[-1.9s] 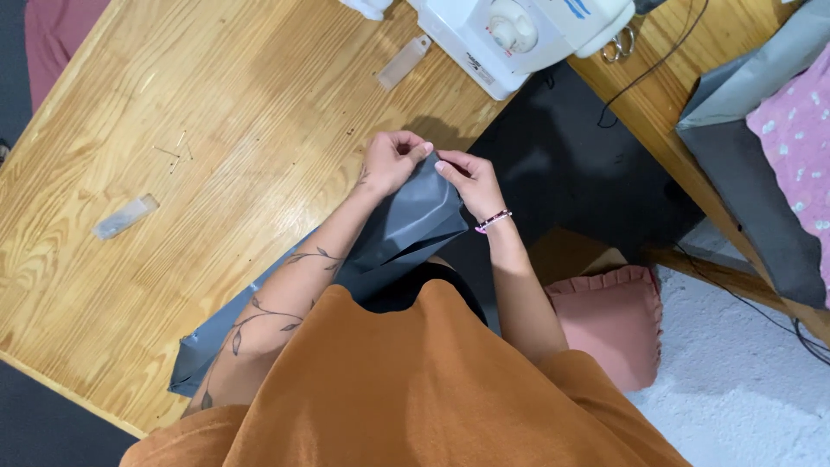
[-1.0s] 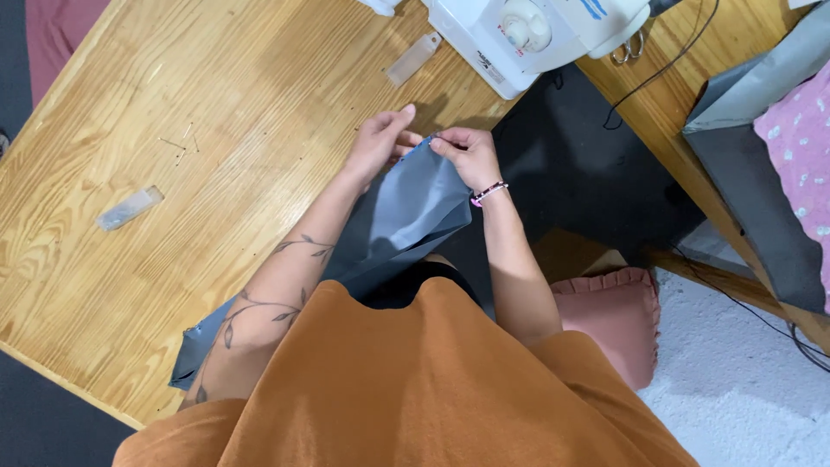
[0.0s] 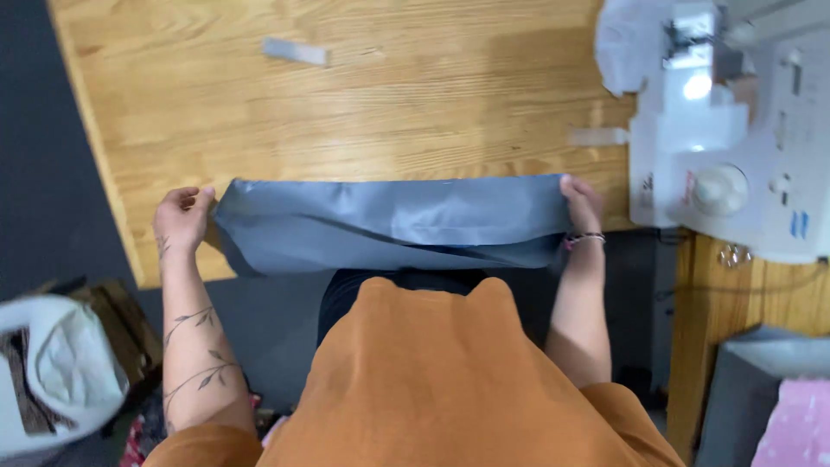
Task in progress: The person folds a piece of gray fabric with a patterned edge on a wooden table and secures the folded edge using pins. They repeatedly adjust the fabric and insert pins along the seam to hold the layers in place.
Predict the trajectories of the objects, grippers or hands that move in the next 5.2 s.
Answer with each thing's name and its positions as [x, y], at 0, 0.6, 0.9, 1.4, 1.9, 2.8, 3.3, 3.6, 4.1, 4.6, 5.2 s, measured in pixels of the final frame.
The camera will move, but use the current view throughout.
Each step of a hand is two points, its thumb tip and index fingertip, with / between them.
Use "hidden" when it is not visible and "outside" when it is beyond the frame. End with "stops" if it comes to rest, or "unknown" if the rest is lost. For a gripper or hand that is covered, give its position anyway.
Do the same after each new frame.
gray fabric with blue patterned lining: [393, 223] [400, 230] [391, 246] [355, 307] [370, 407] outside outside outside outside outside [514, 463]
left hand: [212, 190]/[197, 191] [246, 219]/[234, 215] [255, 234]/[245, 233] [309, 287]/[302, 281] [369, 401]/[351, 386] outside outside/[446, 454] [414, 436]/[412, 403] [383, 457]/[383, 425] outside/[390, 410] [390, 422]/[385, 417]
right hand: [560, 176]/[566, 178] [593, 170]/[594, 166] [393, 216]/[385, 212] [300, 323]/[295, 320] [369, 447]/[356, 435] outside outside outside outside outside outside

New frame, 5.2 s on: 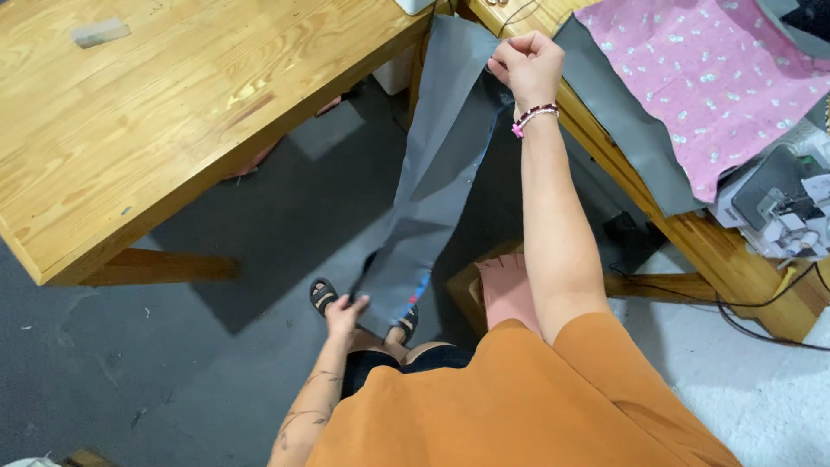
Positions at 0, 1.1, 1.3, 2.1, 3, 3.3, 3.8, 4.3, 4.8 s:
gray fabric with blue patterned lining: [434, 175] [290, 212] [251, 187] [191, 107] [214, 102] [198, 91] [183, 70] [185, 68] [182, 77]
left hand: [368, 296]/[362, 298] [80, 276]/[81, 271] [39, 252]/[31, 238] outside/[11, 173] [77, 148]/[77, 163] [63, 134]/[67, 145] outside [307, 7]/outside [313, 32]/outside
right hand: [496, 50]/[506, 55] [445, 96]/[443, 96] [415, 67]/[413, 65] outside outside outside outside outside outside

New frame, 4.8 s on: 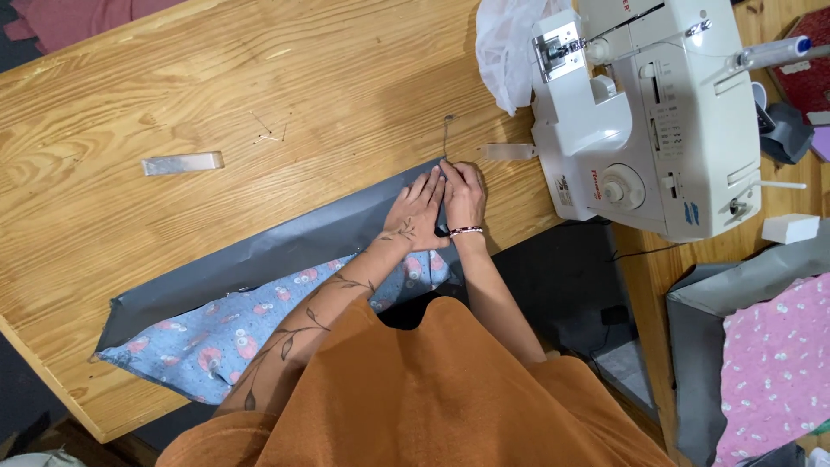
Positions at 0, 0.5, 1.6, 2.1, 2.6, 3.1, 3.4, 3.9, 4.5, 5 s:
thin sewing pin: [284, 132] [284, 132] hidden [436, 168] stops
left hand: [448, 241]/[443, 178] [443, 240]/[433, 181] [430, 234]/[427, 184] [436, 239]/[429, 178] [439, 213]/[431, 178] [419, 169]/[415, 152] [422, 167]/[424, 161] [419, 165]/[423, 155] [423, 161]/[430, 159] [421, 161]/[427, 160]
right hand: [449, 178]/[439, 163] [452, 180]/[436, 156] [298, 139]/[303, 129] [447, 158]/[452, 153] [446, 154]/[450, 154] [443, 154]/[447, 155] [446, 154]/[450, 155] [444, 155]/[445, 157] stops

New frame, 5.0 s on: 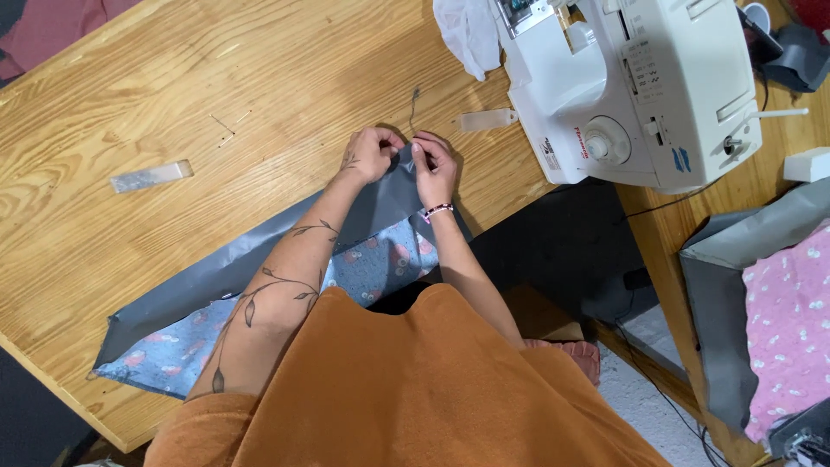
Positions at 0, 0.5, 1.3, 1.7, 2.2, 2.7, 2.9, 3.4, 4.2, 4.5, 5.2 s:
thin sewing pin: [224, 139] [224, 139] [224, 139] [224, 139] [226, 142] [296, 153] [309, 196] [304, 198] [312, 200] [311, 205] [302, 209]
left hand: [395, 147]/[402, 146] [348, 177]/[351, 168] [298, 209]/[298, 202] [288, 211]/[290, 208] [279, 216]/[289, 214] [283, 213]/[289, 211] [285, 214]/[289, 211] [292, 212]/[294, 211] [291, 215]/[296, 214] [296, 217]/[298, 210] [293, 220]/[298, 206]
right hand: [415, 144]/[412, 140] [411, 139]/[416, 126] [408, 136]/[419, 125] [373, 132]/[377, 123] [236, 145]/[221, 138] [288, 158]/[291, 151] [310, 192]/[304, 185] [312, 200]/[304, 194] [318, 204]/[311, 201] [317, 207]/[311, 205] [308, 213]/[301, 182]

